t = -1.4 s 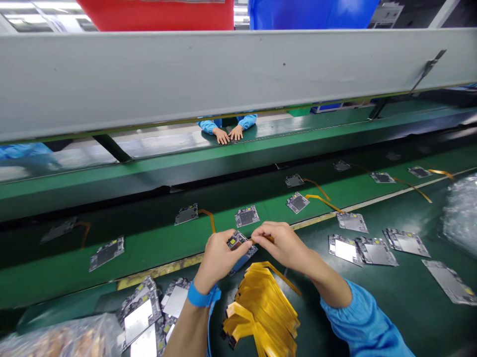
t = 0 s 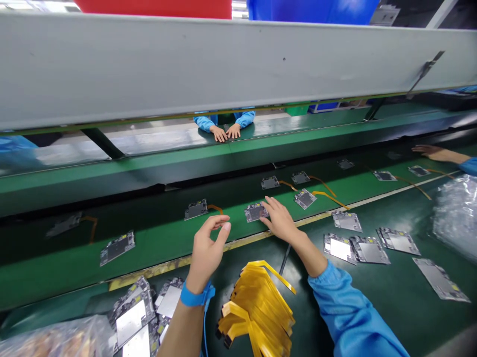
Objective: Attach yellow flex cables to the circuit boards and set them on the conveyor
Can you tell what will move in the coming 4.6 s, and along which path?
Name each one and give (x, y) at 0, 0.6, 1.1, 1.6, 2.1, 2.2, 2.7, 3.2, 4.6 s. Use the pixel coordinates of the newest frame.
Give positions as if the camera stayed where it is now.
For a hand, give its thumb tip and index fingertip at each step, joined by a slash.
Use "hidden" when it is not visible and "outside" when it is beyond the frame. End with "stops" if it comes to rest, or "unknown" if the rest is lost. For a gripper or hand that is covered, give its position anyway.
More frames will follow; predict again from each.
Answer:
dark circuit board: (256, 211) (257, 218) (253, 224) (227, 225) (208, 221) (208, 221) (221, 227) (227, 228) (237, 240)
yellow flex cable: hidden hidden hidden hidden (228, 321) (227, 318) (233, 294) (244, 257) (265, 232)
left hand: (228, 222)/(228, 221) (232, 224)/(231, 225) (234, 228)/(234, 223) (220, 221)/(219, 237) (208, 215)/(206, 218) (209, 216)/(207, 216) (222, 223)/(221, 225) (230, 227)/(230, 231) (240, 236)/(237, 243)
right hand: (263, 216)/(261, 204) (262, 224)/(264, 209) (258, 225)/(257, 217) (246, 238)/(245, 226) (233, 325)/(233, 310) (231, 319)/(233, 312) (230, 279)/(229, 282) (244, 245)/(242, 247) (253, 230)/(254, 236)

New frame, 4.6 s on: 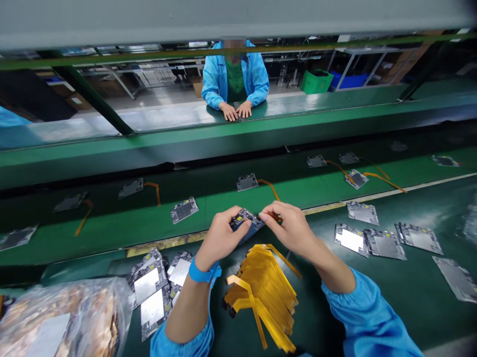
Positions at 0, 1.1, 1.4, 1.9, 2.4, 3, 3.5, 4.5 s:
dark circuit board: (245, 223) (248, 224) (248, 224) (246, 226) (243, 228) (244, 229) (242, 225) (273, 192)
dark circuit board: (184, 209) (184, 209) (184, 209) (184, 209) (184, 209) (184, 209) (184, 209) (232, 199)
yellow flex cable: (275, 217) (275, 221) (274, 221) (272, 223) (268, 221) (268, 224) (269, 214) (304, 203)
left hand: (249, 220)/(246, 226) (250, 222)/(246, 228) (251, 222)/(248, 225) (253, 222)/(245, 227) (252, 222)/(239, 228) (252, 224)/(239, 230) (234, 209)/(232, 206) (240, 203)/(232, 193)
right hand: (262, 214)/(263, 220) (262, 218)/(263, 225) (262, 218)/(263, 226) (259, 220)/(260, 228) (258, 225)/(255, 222) (259, 230)/(260, 234) (257, 219)/(260, 221) (246, 260)/(247, 259)

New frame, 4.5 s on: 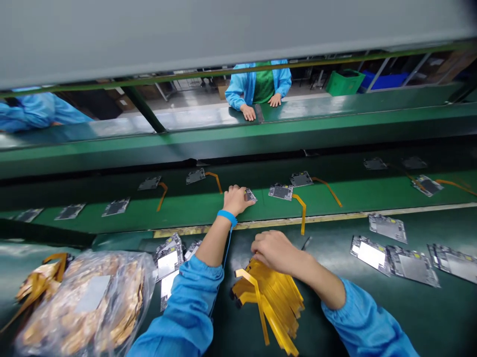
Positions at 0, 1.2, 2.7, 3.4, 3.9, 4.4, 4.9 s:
dark circuit board: (247, 197) (255, 208) (246, 219) (247, 225) stops
yellow flex cable: (253, 260) (277, 226) (288, 220) (284, 221) (284, 223) (284, 224) (276, 224)
left hand: (254, 202)/(247, 191) (257, 205)/(258, 208) (263, 213)/(260, 221) (263, 219)/(259, 227) (264, 221)/(260, 228) (267, 222)/(257, 227) (268, 224)/(255, 229)
right hand: (255, 257)/(256, 256) (270, 221)/(268, 225) (281, 214)/(278, 217) (278, 215)/(276, 219) (277, 218)/(275, 224) (276, 220)/(275, 225) (275, 228)/(270, 216)

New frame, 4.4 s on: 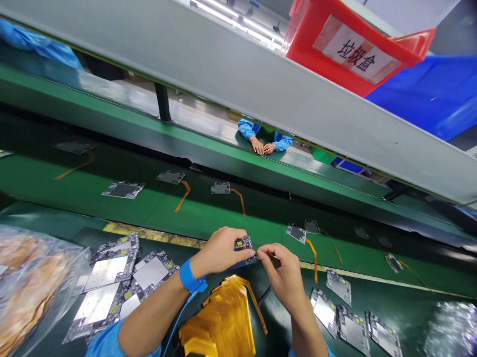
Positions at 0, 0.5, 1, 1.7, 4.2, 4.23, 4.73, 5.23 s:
dark circuit board: (243, 251) (243, 250) (243, 251) (269, 226) (290, 224) stops
dark circuit board: (123, 189) (123, 189) (123, 189) (123, 189) (169, 206) (160, 211) hidden (65, 226)
yellow flex cable: (273, 258) (266, 256) (264, 256) (287, 235) (327, 240) stops
yellow flex cable: hidden hidden hidden hidden (198, 321) (200, 319) (215, 295) (235, 263)
left hand: (251, 251)/(240, 254) (252, 254)/(238, 256) (251, 254)/(237, 255) (241, 231)/(243, 223) (194, 193)/(188, 197) (196, 192)/(190, 197) (199, 197)/(194, 200) (209, 205)/(207, 209)
right hand: (260, 252)/(257, 256) (257, 260)/(256, 246) (257, 260)/(256, 244) (279, 234)/(287, 223) (197, 333)/(198, 324) (198, 331)/(200, 323) unknown

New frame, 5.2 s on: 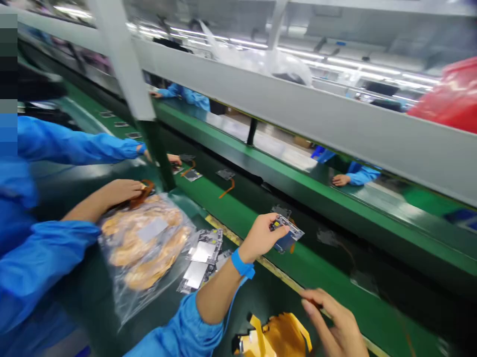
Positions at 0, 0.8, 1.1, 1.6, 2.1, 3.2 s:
dark circuit board: (286, 232) (307, 262) (306, 258) (306, 255) (312, 272) (313, 277)
yellow flex cable: (315, 302) (348, 302) (335, 299) (314, 288) (353, 300) (343, 299)
left hand: (295, 229)/(289, 231) (311, 262)/(305, 266) (311, 259)/(307, 263) (312, 254)/(306, 258) (318, 273)/(311, 276) (315, 278)/(312, 280)
right hand: (308, 304)/(301, 297) (337, 291)/(327, 288) (328, 290)/(318, 288) (316, 294)/(304, 291) (339, 286)/(332, 277) (330, 288)/(326, 279)

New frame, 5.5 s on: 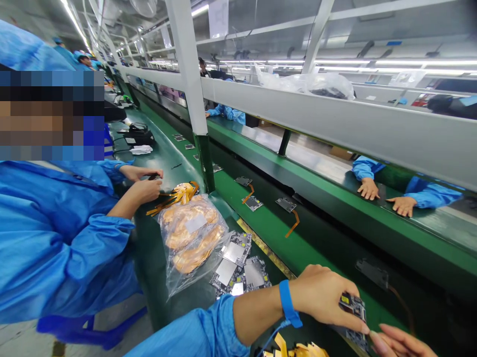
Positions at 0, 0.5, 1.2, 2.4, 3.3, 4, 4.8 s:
dark circuit board: (355, 319) (353, 316) (349, 301) (402, 343) stops
dark circuit board: (253, 203) (253, 203) (253, 203) (253, 203) (284, 225) (440, 336) outside
yellow flex cable: hidden hidden (393, 338) outside stops
yellow flex cable: hidden hidden hidden (280, 347) (309, 328) (371, 334) (372, 308)
left hand: (370, 332)/(352, 310) (370, 336)/(351, 312) (359, 296)/(354, 270) (279, 237)/(280, 228) (277, 225)/(278, 219) (346, 263)/(335, 255) (368, 293)/(344, 271)

